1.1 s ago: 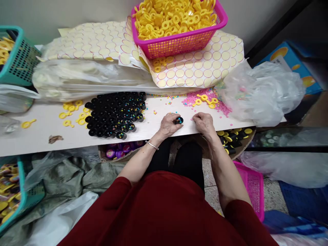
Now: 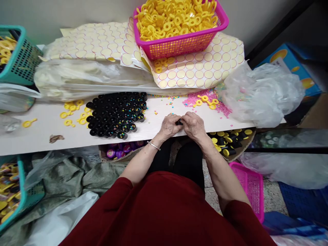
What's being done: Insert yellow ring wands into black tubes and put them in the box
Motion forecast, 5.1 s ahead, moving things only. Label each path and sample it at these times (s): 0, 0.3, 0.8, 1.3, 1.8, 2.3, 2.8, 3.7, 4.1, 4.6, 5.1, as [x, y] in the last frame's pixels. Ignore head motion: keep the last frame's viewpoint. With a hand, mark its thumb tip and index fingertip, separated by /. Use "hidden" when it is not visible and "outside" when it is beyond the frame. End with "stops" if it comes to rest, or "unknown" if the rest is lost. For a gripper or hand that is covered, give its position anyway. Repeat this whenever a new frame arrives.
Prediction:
yellow ring wand: [198, 103] [198, 103] [198, 103] [196, 105] [186, 116] [190, 117] [194, 118] [193, 119] [193, 119] hidden hidden
right hand: [181, 119]/[179, 121] [183, 119]/[181, 120] [199, 107]/[194, 99] [197, 107]/[198, 105] [188, 118]/[188, 115] [185, 121]/[183, 118] [191, 119]/[189, 116] [194, 110]/[192, 113] [195, 112]/[192, 113] [192, 111]/[190, 112] [185, 120]/[183, 122]

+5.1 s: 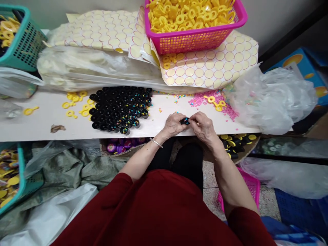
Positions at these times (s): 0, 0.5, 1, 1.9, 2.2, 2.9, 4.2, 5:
yellow ring wand: hidden hidden hidden [203, 118] [189, 119] [188, 119] [188, 121] [186, 119]
left hand: [188, 124]/[187, 122] [186, 124]/[187, 122] [187, 124]/[186, 123] [186, 126]/[186, 119] [179, 122]/[184, 114] [187, 116]/[186, 119] [189, 115]/[188, 120] [188, 113]/[186, 115]
right hand: [190, 119]/[189, 122] [188, 120]/[187, 123] [189, 121]/[186, 123] [201, 119]/[202, 115] [188, 121]/[189, 116] [185, 120]/[186, 115] [191, 115]/[187, 118] [190, 112]/[187, 115]

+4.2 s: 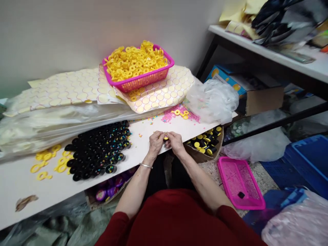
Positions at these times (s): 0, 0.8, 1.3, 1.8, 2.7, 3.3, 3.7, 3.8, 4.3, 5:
black tube: [166, 141] [163, 138] [164, 137] [165, 136] [170, 155] [179, 164] [180, 170] stops
yellow ring wand: [166, 138] [164, 136] [165, 134] [166, 134] [177, 154] [185, 164] [185, 170] [187, 174] stops
left hand: [165, 133]/[166, 136] [164, 131]/[163, 132] [168, 131]/[164, 130] [168, 130]/[165, 132] [179, 159]/[178, 152] [186, 175]/[185, 160] [186, 181]/[188, 167] [186, 184]/[189, 169] [184, 182]/[187, 170] [187, 180]/[189, 174]
right hand: [166, 133]/[165, 136] [165, 130]/[164, 133] [164, 129]/[166, 131] [163, 129]/[165, 131] [174, 160]/[179, 151] [190, 156]/[181, 160] [186, 157]/[178, 164] [185, 155]/[178, 166] [184, 170]/[176, 167] [185, 177]/[177, 166]

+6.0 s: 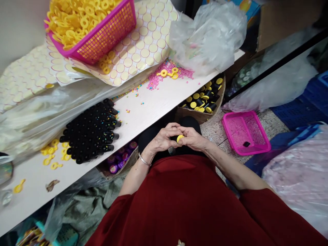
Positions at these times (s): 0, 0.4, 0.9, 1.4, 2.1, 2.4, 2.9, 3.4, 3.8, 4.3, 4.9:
black tube: hidden hidden hidden hidden [112, 122] [122, 121] [149, 114] stops
left hand: [183, 144]/[184, 139] [185, 140]/[184, 134] [158, 122]/[155, 120] [117, 127]/[113, 129] [117, 126]/[119, 125] [125, 123]/[128, 124] [152, 114]/[147, 108] [154, 116]/[149, 110] stops
right hand: [177, 142]/[171, 134] [176, 134]/[172, 131] [204, 84]/[207, 85] [191, 91]/[193, 85] [156, 90]/[157, 91] [157, 101]/[159, 102] [161, 98]/[162, 100] [161, 104]/[160, 106] [162, 110]/[162, 113] [162, 108]/[160, 110] [159, 106]/[159, 108]

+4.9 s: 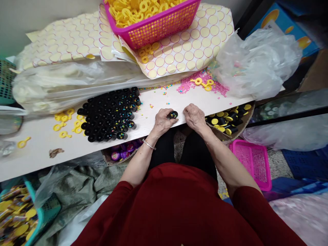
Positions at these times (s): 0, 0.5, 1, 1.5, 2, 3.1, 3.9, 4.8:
yellow ring wand: [198, 81] [198, 81] [198, 81] [198, 81] [198, 81] [199, 85] [179, 109] [176, 113]
left hand: [176, 119]/[174, 112] [176, 119]/[174, 111] [177, 119]/[175, 114] [176, 118]/[176, 115] [177, 120]/[175, 115] [175, 119]/[174, 113] [177, 120]/[174, 115] [175, 108]/[172, 112]
right hand: [184, 110]/[183, 112] [187, 107]/[185, 109] [179, 111]/[177, 112] [175, 113]/[173, 116] [185, 100]/[184, 99] [198, 84]/[197, 83] [177, 112]/[179, 108] [171, 115]/[172, 113]

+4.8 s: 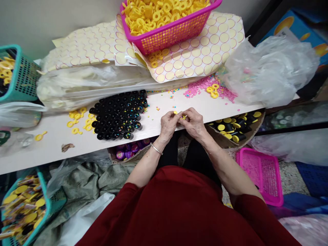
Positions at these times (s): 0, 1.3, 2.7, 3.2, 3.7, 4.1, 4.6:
black tube: [180, 121] [180, 123] [198, 146] [222, 127] hidden hidden hidden
yellow ring wand: [182, 116] [183, 120] [209, 149] [226, 124] hidden hidden hidden
left hand: [181, 111]/[179, 116] [191, 126]/[185, 123] [203, 151]/[207, 149] [198, 140]/[198, 129] [147, 113]/[146, 113] [146, 106]/[146, 103] [155, 106]/[155, 106]
right hand: [178, 118]/[178, 117] [190, 116]/[186, 119] [202, 150]/[202, 137] [221, 123]/[221, 122] [240, 112]/[246, 114] [196, 103]/[194, 105] [189, 94]/[189, 96]

